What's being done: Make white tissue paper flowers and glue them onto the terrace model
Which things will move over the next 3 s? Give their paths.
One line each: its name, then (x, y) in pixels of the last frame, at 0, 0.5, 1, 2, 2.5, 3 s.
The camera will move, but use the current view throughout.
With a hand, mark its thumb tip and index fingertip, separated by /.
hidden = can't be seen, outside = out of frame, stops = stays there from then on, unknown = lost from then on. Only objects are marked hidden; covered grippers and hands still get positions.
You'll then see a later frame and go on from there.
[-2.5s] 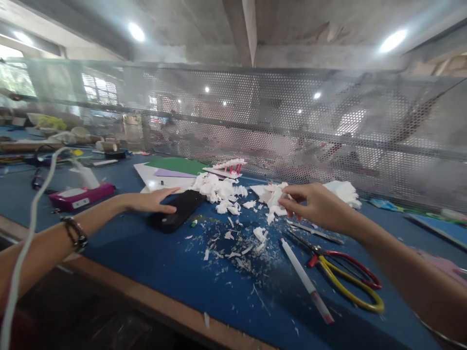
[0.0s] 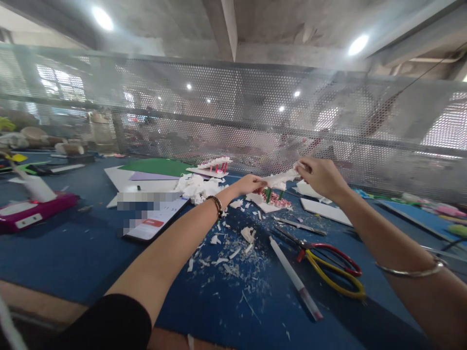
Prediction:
white tissue paper strip: (281, 178) (268, 183) (259, 183) (277, 171) (274, 190) (267, 221)
right hand: (297, 170)/(299, 177) (284, 184)/(274, 180) (281, 204)/(273, 209) (274, 165)/(277, 170) (280, 207)/(269, 208) (272, 232)/(259, 231)

